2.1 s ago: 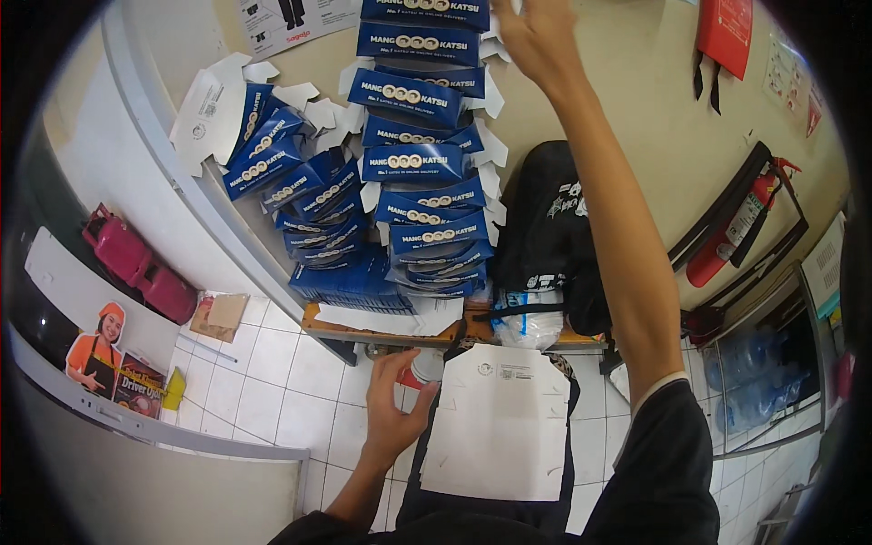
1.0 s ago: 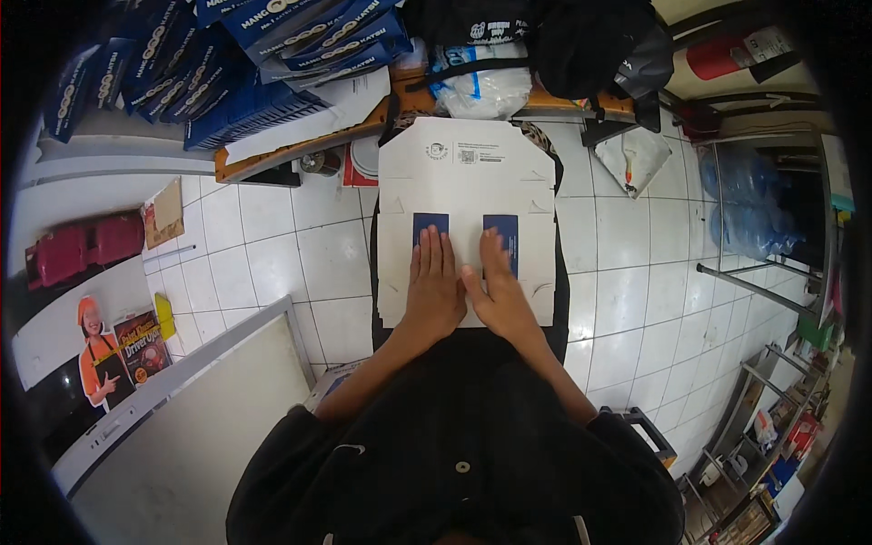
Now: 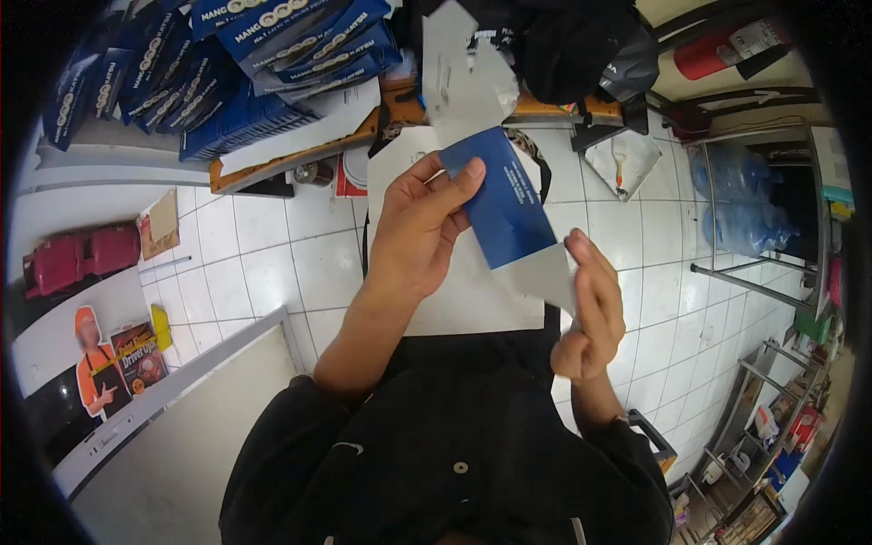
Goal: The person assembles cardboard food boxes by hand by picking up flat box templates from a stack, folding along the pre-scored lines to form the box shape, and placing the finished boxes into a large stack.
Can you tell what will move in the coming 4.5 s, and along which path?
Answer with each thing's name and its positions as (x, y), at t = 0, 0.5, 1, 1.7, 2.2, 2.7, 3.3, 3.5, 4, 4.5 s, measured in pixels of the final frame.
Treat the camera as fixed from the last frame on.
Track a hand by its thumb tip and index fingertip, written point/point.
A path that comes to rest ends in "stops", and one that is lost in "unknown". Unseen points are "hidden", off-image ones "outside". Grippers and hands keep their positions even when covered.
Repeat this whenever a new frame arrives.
blue and white cardboard food box: (490, 184) (456, 171) (480, 174) (429, 242) (499, 179) (437, 252) (414, 237) (419, 204) (406, 214) (396, 227)
left hand: (477, 168)/(480, 157) (497, 167)/(498, 153) (448, 250)/(440, 209) (420, 272)/(412, 228) (447, 273)/(431, 181) (453, 246)/(462, 244) (423, 232)/(422, 211) (316, 214)/(304, 188) (416, 209)/(402, 175) (402, 272)/(391, 213)
right hand: (558, 356)/(567, 263) (546, 233)/(545, 202) (522, 239)/(522, 214) (459, 276)/(457, 229) (574, 184)/(552, 141) (472, 223)/(465, 194) (471, 242)/(464, 227) (501, 200)/(490, 194) (471, 217)/(463, 212) (455, 260)/(453, 224)

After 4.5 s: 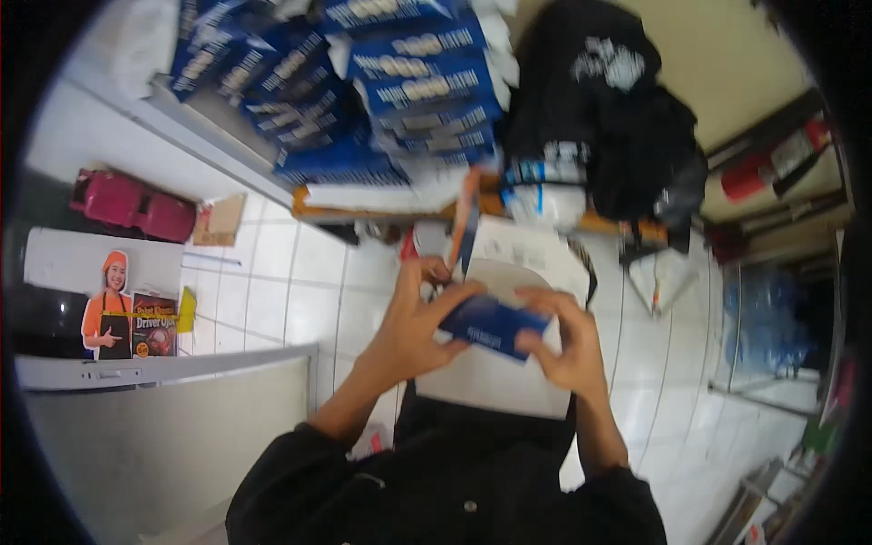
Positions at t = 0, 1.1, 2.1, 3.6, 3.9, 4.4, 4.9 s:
blue and white cardboard food box: (496, 339) (496, 339) (496, 339) (506, 313) (505, 315) (548, 288) (592, 301)
left hand: (467, 339)/(477, 289) (367, 248)/(312, 186) (367, 255)/(342, 207) (504, 360)/(490, 329) (547, 325)/(532, 307) (566, 294)/(571, 296) (573, 262)/(582, 255)

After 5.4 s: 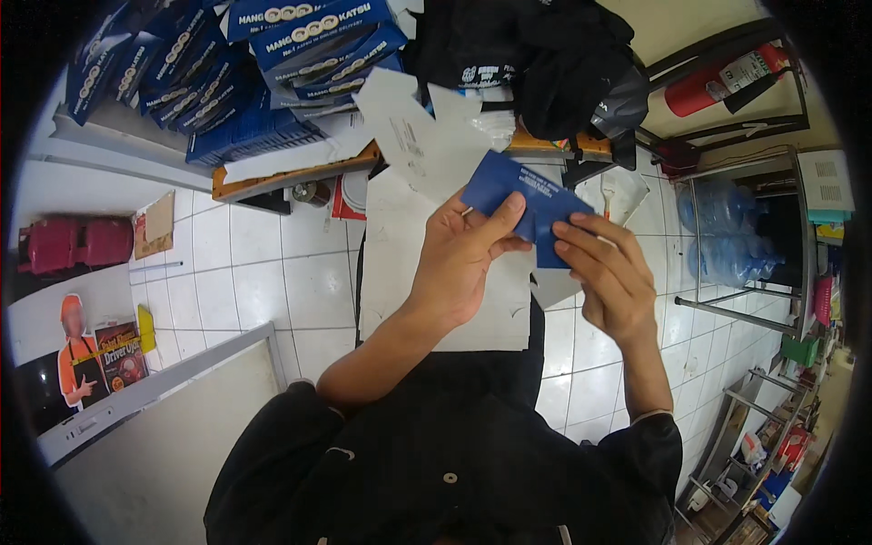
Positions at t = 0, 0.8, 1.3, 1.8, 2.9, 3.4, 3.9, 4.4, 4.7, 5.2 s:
blue and white cardboard food box: (490, 198) (473, 200) (476, 245) (468, 254) (365, 305) (360, 309) (359, 292) (372, 265) (378, 267) (394, 250)
left hand: (512, 196)/(514, 186) (486, 277)/(482, 245) (392, 290)/(388, 264) (378, 274)/(381, 256) (452, 299)/(448, 273) (436, 301)/(433, 252) (427, 299)/(422, 246) (422, 278)/(411, 238) (419, 271)/(407, 233) (385, 243)/(369, 207)
right hand: (564, 272)/(559, 243) (558, 296)/(558, 265) (457, 250)/(472, 218) (429, 285)/(436, 271) (526, 281)/(524, 199) (454, 278)/(446, 245) (450, 292)/(442, 264) (439, 277)/(431, 253) (454, 264)/(446, 242) (460, 261)/(448, 242)

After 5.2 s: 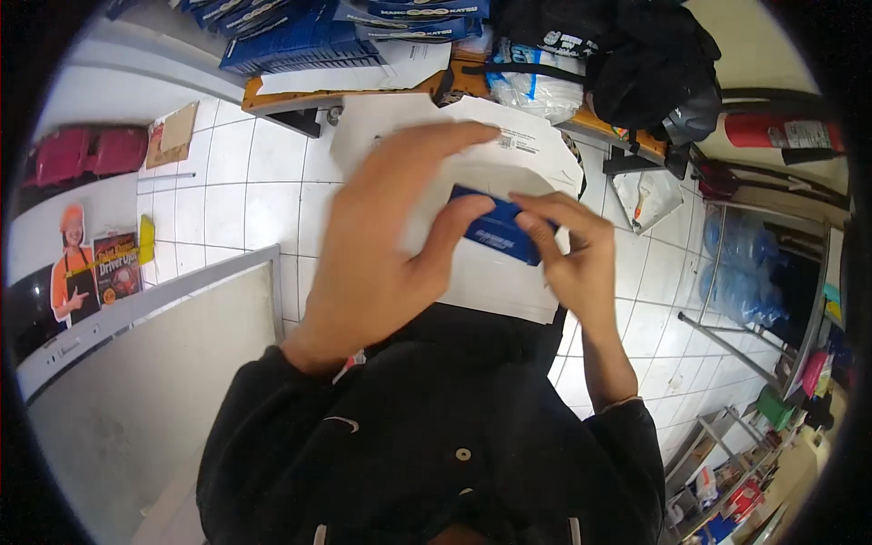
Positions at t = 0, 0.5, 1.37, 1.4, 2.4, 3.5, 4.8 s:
blue and white cardboard food box: (470, 198) (454, 187) (477, 126) (488, 123) (638, 83) hidden hidden
blue and white cardboard food box: (484, 270) (484, 270) (484, 270) (484, 270) (484, 270) (484, 270) (487, 217)
left hand: (453, 187)/(447, 139) (461, 195)/(460, 166) (416, 223)/(408, 193) (419, 218)/(413, 191) (433, 217)/(401, 180) (344, 203)/(311, 188) (432, 244)/(396, 209)
right hand: (518, 223)/(509, 199) (510, 216)/(499, 201) (528, 245)/(561, 198) (533, 250)/(564, 204) (614, 181)/(628, 179) unknown

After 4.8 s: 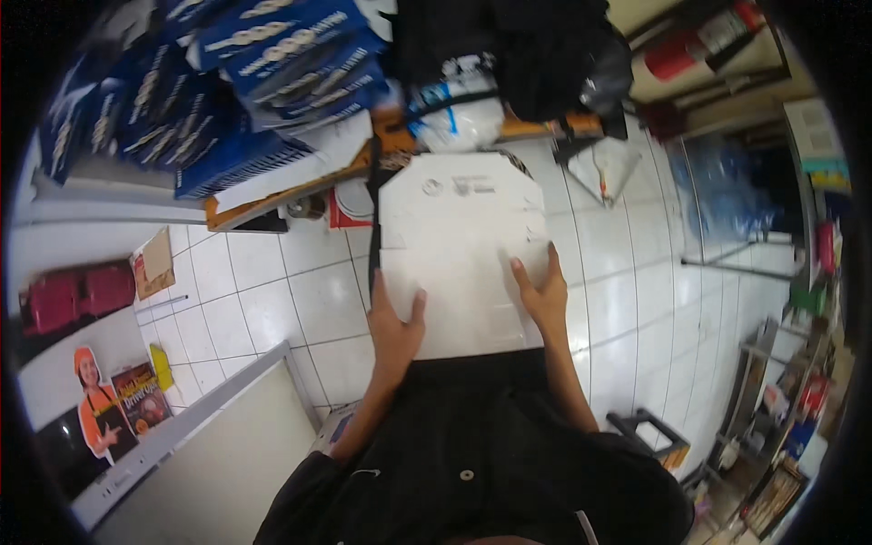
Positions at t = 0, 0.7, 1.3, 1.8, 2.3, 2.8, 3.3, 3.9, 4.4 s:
frosted glass door with metal frame: (225, 463) (225, 463) (225, 463) (225, 463) (225, 463) (200, 530) (177, 524) (156, 482) (140, 486)
left hand: (423, 296)/(382, 273) (434, 300)/(392, 266) (462, 320)/(441, 282) (475, 294)/(454, 261) (356, 271)/(314, 263) (141, 425)/(154, 463) (141, 422)/(149, 450) (121, 368)/(119, 389) (109, 320)/(99, 340)
right hand: (515, 263)/(550, 246) (518, 271)/(553, 255) (464, 308)/(489, 274) (495, 306)/(507, 285) (542, 265)/(533, 264) (538, 261)/(531, 258) (542, 267)/(532, 267) stops

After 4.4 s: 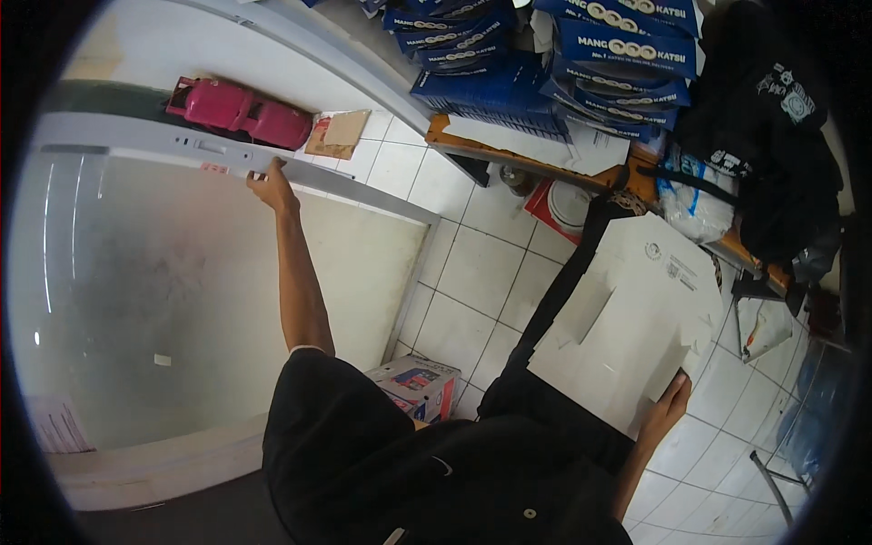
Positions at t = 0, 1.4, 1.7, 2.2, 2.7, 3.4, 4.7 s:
blue and white cardboard food box: (632, 324) (637, 327) (639, 322) (647, 323) (656, 340) (763, 321) (677, 321)
frosted glass door with metal frame: (198, 300) (211, 230) (207, 222) (337, 279) stops
left hand: (278, 158)/(255, 168) (330, 75)/(317, 76) (318, 74)/(323, 71) (651, 377)/(654, 350) (648, 327)/(638, 312) (758, 299)/(760, 290) (631, 323)/(640, 308)
right hand: (684, 376)/(677, 366) (683, 379)/(675, 374) (678, 377)/(676, 371) (659, 380)/(664, 374) (701, 379)/(680, 362) (737, 410)/(758, 380) (720, 316)/(730, 299)

